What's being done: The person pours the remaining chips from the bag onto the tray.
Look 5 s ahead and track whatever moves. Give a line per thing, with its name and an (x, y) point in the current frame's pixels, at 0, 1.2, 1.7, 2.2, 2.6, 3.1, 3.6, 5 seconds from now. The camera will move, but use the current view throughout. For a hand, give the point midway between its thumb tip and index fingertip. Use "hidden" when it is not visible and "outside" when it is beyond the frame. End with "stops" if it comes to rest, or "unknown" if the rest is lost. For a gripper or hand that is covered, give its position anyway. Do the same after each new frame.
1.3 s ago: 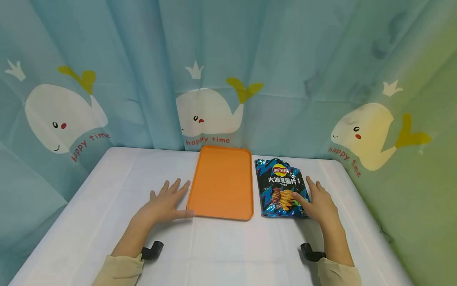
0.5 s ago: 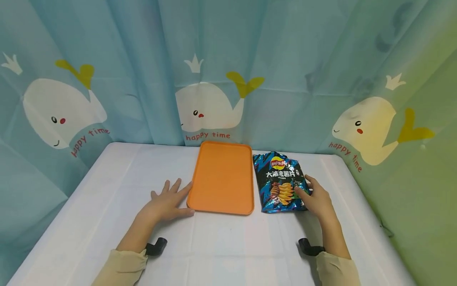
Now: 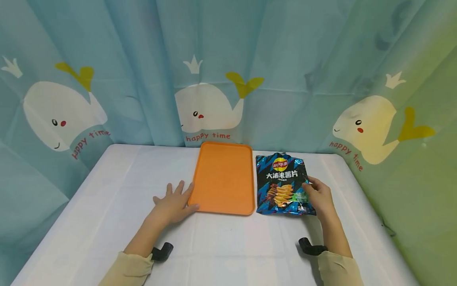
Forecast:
blue chip bag: (283, 184) (282, 172) (275, 169) (268, 168) stops
right hand: (306, 179) (305, 167) (297, 157) (289, 154) (281, 153) (275, 149) (270, 146) (258, 144)

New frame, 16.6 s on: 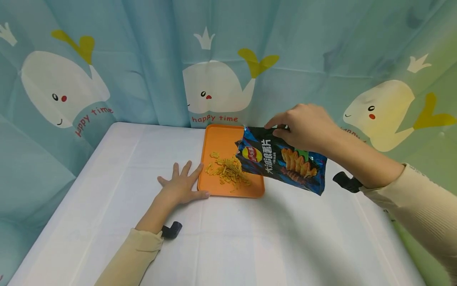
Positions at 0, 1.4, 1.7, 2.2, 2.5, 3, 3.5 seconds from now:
blue chip bag: (281, 159) (273, 154) (273, 153) (274, 152) (277, 154) (280, 148) (288, 147)
right hand: (270, 131) (263, 130) (264, 129) (265, 126) (267, 125) (291, 120) (320, 139)

